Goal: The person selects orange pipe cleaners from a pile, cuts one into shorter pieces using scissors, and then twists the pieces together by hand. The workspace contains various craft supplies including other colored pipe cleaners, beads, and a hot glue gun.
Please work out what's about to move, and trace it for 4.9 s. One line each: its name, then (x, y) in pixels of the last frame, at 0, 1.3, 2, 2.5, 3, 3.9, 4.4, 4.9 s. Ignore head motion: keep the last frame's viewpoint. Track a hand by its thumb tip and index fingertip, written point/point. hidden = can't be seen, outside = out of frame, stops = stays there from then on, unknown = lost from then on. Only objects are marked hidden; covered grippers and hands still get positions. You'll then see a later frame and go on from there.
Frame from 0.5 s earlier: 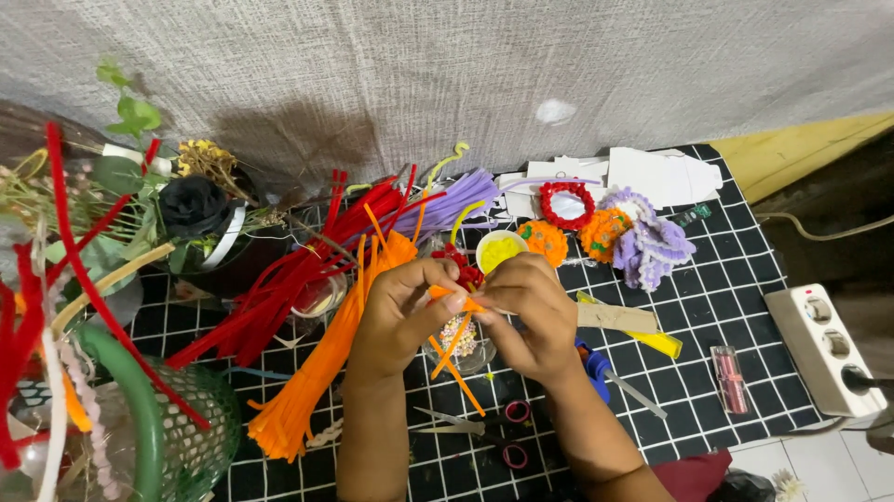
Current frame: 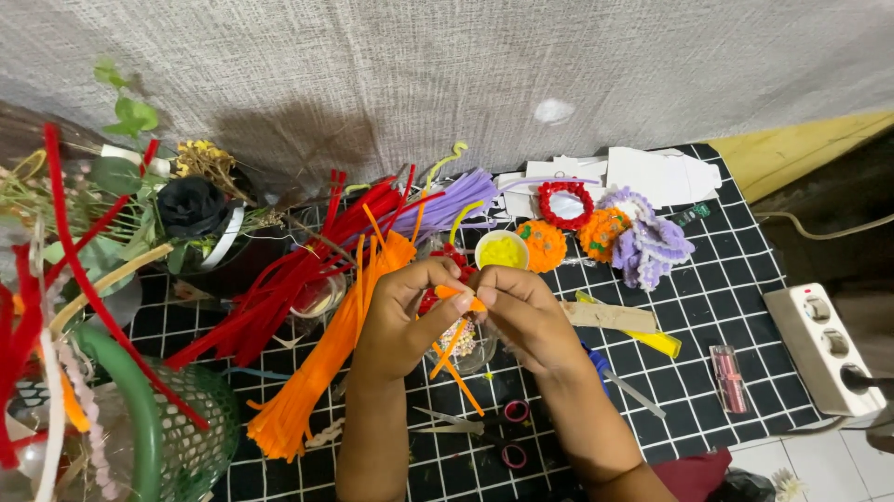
twisted orange pipe cleaner piece: (461, 301) (458, 298) (452, 304) (452, 292) (462, 286) (470, 288) stops
left hand: (472, 304)/(468, 298) (467, 297)/(461, 294) (455, 301)/(450, 302) (461, 292)/(457, 287) (456, 286)/(472, 258) (467, 289)/(472, 291) (467, 287)/(474, 278) (468, 281)/(481, 280)
right hand: (480, 293)/(479, 313) (476, 300)/(475, 303) (477, 313)/(470, 290) (472, 292)/(469, 291) (478, 288)/(478, 266) (476, 290)/(477, 291) stops

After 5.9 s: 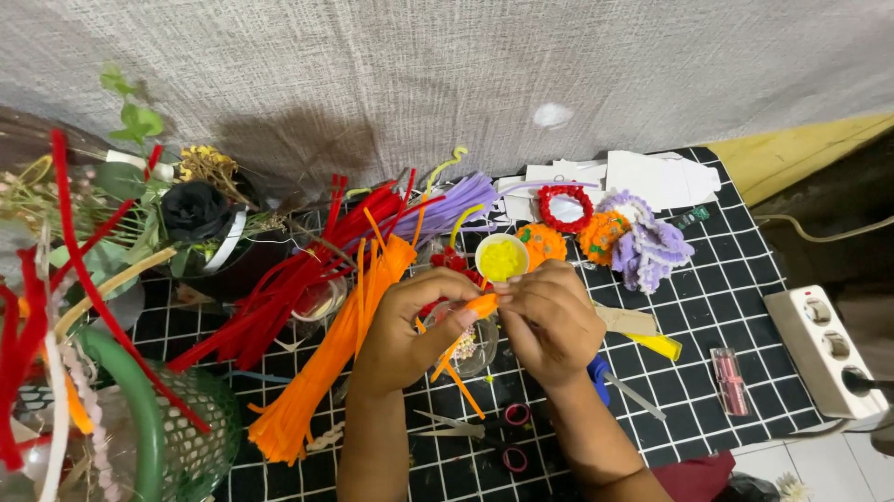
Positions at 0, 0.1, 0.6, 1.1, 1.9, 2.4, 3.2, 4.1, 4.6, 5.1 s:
twisted orange pipe cleaner piece: (478, 307) (478, 306) (473, 297) (473, 296) (470, 288) (470, 284) (466, 294) (466, 301) (465, 316) (460, 322)
left hand: (475, 311)/(483, 302) (471, 309)/(483, 306) (469, 296)/(478, 303) (473, 296)/(470, 315) (474, 294)/(458, 315) (465, 287)/(469, 257) (460, 292)/(471, 285) (463, 300)/(467, 294) (476, 320)/(478, 304) (463, 317)/(479, 310)
right hand: (491, 292)/(497, 303) (490, 294)/(497, 305) (478, 287)/(484, 292) (477, 286)/(482, 288) (476, 282)/(473, 278) (480, 282)/(482, 276) (473, 297)/(474, 288) (471, 312)/(472, 302) (470, 320)/(481, 309) (471, 319)/(484, 319)

